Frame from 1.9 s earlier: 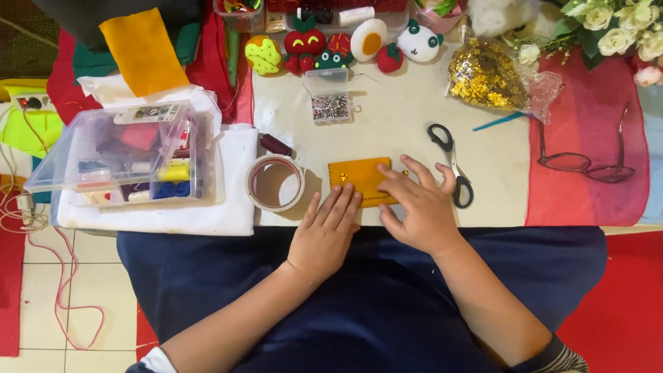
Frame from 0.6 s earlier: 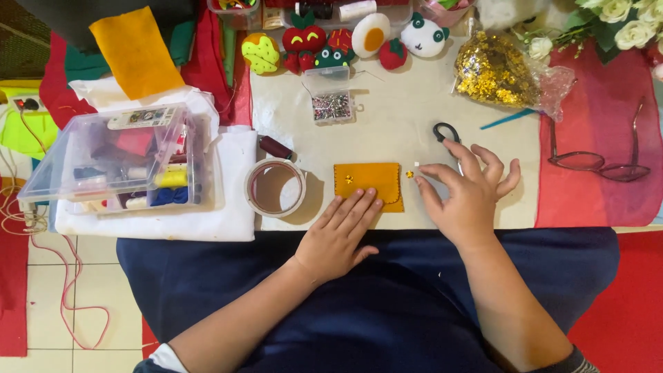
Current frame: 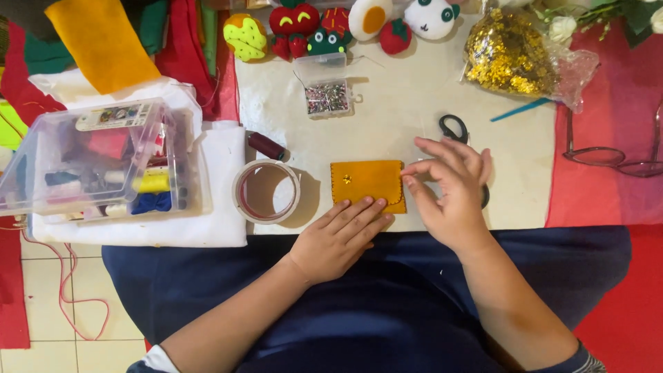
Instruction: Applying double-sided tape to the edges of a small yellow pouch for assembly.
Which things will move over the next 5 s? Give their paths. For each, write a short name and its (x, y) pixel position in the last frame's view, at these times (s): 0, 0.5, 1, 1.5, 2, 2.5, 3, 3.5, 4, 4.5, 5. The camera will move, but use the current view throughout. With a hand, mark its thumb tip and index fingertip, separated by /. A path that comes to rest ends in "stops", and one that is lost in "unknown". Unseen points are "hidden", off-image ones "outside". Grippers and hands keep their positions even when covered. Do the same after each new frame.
gold flower sequin: (404, 175) (395, 209) (382, 244) (385, 203) (387, 174) stops
left hand: (373, 241)/(389, 215) (376, 237)/(368, 210) (378, 242)/(373, 237) (384, 242)/(388, 217) (379, 236)/(386, 223) (380, 237)/(385, 223) (379, 238)/(385, 223) (379, 236)/(385, 222) (379, 235)/(387, 220) (319, 208)/(273, 153) (297, 220)/(251, 144)
right hand: (408, 177)/(406, 176) (397, 209)/(395, 213) (387, 242)/(387, 242) (408, 194)/(413, 205) (393, 172)/(401, 187) (400, 196)/(396, 188) (390, 193)/(390, 180) (390, 195)/(388, 180) (397, 189)/(400, 185) (410, 183)/(410, 182) (428, 190)/(430, 186)

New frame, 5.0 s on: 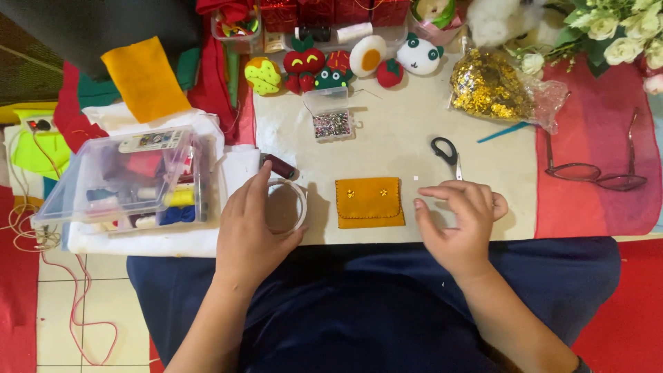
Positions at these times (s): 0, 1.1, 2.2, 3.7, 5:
roll of white double-sided tape: (282, 206) outside outside outside outside
black-handled scissors: (455, 166) (465, 175) (532, 275) outside outside
left hand: (303, 230)/(265, 161) outside/(289, 340) outside outside outside
right hand: (419, 201)/(420, 196) (483, 211)/(492, 196) (536, 303)/(558, 283) outside outside

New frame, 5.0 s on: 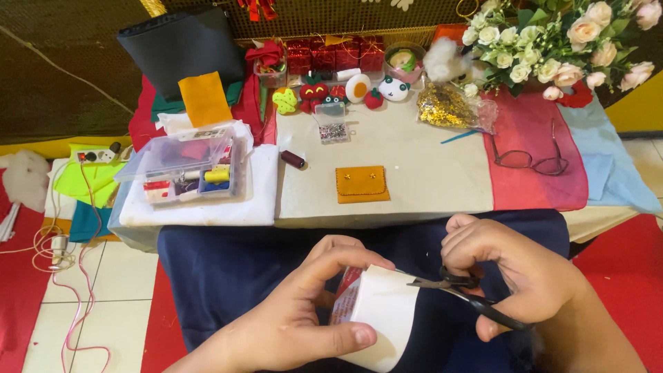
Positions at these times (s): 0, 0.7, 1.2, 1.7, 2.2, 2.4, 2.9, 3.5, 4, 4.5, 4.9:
roll of white double-sided tape: (375, 316) (374, 315) (373, 316) (372, 314) (371, 314) (367, 319) (331, 348) (321, 355) (323, 357) (322, 356) (322, 351)
black-handled scissors: (451, 287) (437, 287) (435, 287) (433, 285) (432, 286) (453, 295) (490, 303) (481, 331) stops
left hand: (371, 336)/(387, 272) (375, 336)/(389, 271) (375, 338)/(390, 272) (374, 337)/(389, 271) (373, 338)/(389, 272) (364, 335)/(384, 274) (318, 349)/(379, 312) (317, 363)/(382, 328) (319, 363)/(383, 328) (319, 361)/(383, 329) (319, 357)/(382, 328)
right hand: (484, 335)/(488, 287) (468, 333)/(476, 290) (464, 333)/(473, 289) (460, 334)/(472, 292) (461, 331)/(471, 290) (494, 338)/(479, 289) (525, 280)/(487, 267) (514, 303)/(494, 283) (495, 296)/(498, 291) (516, 277)/(500, 291) (490, 289)/(503, 294)

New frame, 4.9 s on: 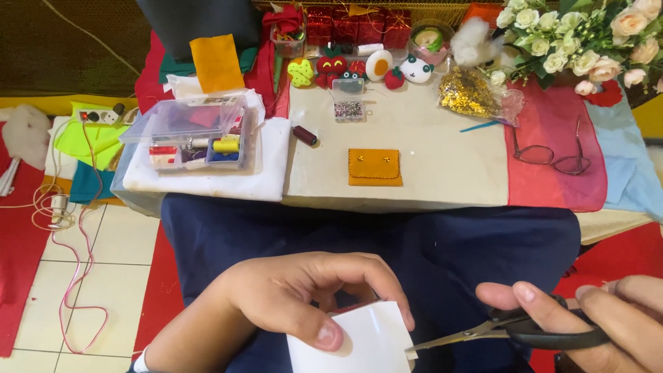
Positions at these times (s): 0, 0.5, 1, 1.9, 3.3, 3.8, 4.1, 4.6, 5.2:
roll of white double-sided tape: (350, 340) (350, 338) (320, 221) (315, 166) (305, 158) stops
black-handled scissors: (497, 328) (495, 326) (550, 272) (487, 222) (463, 231) (457, 167) (436, 162) (435, 157) (435, 157)
small white piece of tape: hidden (410, 352) (469, 284) (437, 220) (398, 214) (392, 195) (386, 193) (394, 187) (431, 188)
left hand: (341, 344)/(402, 317) (342, 335)/(401, 313) (308, 217)/(320, 181) (331, 171)/(322, 151) (396, 213)/(392, 216) (385, 205)/(384, 202) (381, 193)/(380, 196) (388, 186)/(384, 185) (382, 174)/(381, 154)
right hand: (509, 286)/(527, 293) (498, 284)/(528, 292) (552, 249)/(559, 246) (483, 223)/(511, 223) (465, 207)/(489, 218) (452, 178)/(481, 167) (436, 171)/(444, 173) (401, 187)/(403, 186) (435, 190)/(440, 191)

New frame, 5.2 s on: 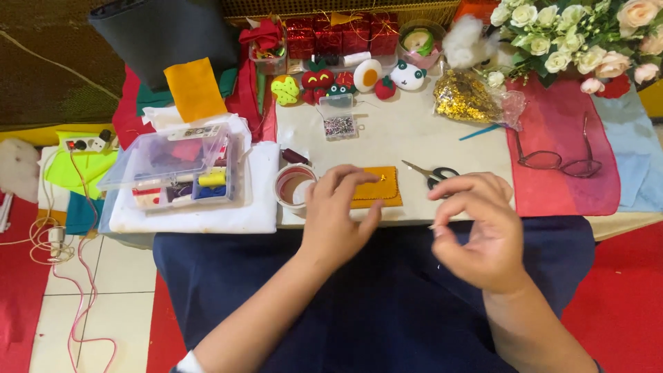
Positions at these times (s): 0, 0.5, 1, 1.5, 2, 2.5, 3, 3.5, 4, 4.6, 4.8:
gold flower sequin: (383, 176) (390, 197) (403, 236) (438, 346) outside outside hidden hidden hidden hidden (408, 264)
small white piece of tape: (432, 227) (475, 232) (487, 270) (448, 341) (407, 355) hidden hidden hidden hidden hidden hidden
left hand: (378, 205)/(375, 183) (378, 175)/(378, 176) (428, 232)/(426, 241) (406, 317)/(402, 324) (391, 347)/(389, 341) (391, 347)/(391, 347) (394, 340)/(394, 340) (391, 333)/(392, 336) (395, 318)/(372, 248) (389, 257)/(386, 255) (364, 235)/(378, 244)
right hand: (436, 229)/(442, 231) (481, 232)/(480, 233) (491, 268)/(486, 267) (455, 339)/(456, 338) (412, 353)/(411, 348) (404, 351)/(410, 342) (399, 342)/(413, 336) (395, 331)/(413, 331) (397, 306)/(394, 298) (392, 267)/(407, 266) (409, 259)/(409, 256)

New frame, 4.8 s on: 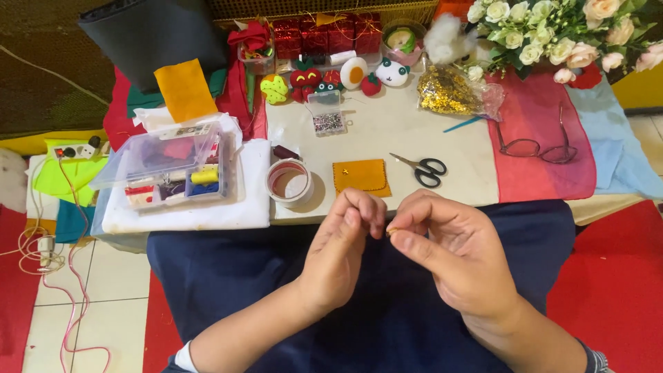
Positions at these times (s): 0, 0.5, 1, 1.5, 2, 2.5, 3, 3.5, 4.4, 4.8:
gold flower sequin: (392, 232) (391, 233) (384, 239) (393, 246) (379, 221) (380, 231) (390, 262) (385, 276) stops
black-handled scissors: (421, 168) (421, 168) (421, 168) (421, 168) (416, 168) (436, 187) (425, 286) (408, 283) stops
small white piece of tape: hidden hidden (385, 239) (393, 246) (379, 221) (380, 231) (390, 262) (387, 276) stops
left hand: (352, 213)/(366, 223) (382, 236)/(378, 230) (376, 237)/(373, 244) (388, 249)/(381, 252) (371, 222)/(371, 226) (375, 232)/(371, 233) (378, 258)/(378, 260) (373, 273)/(370, 273) stops
right hand: (395, 235)/(395, 232) (397, 235)/(399, 236) (407, 245)/(397, 246) (396, 242)/(407, 251) (414, 180)/(425, 160) (431, 179)/(437, 164) (412, 287)/(417, 262) (402, 286)/(408, 267) stops

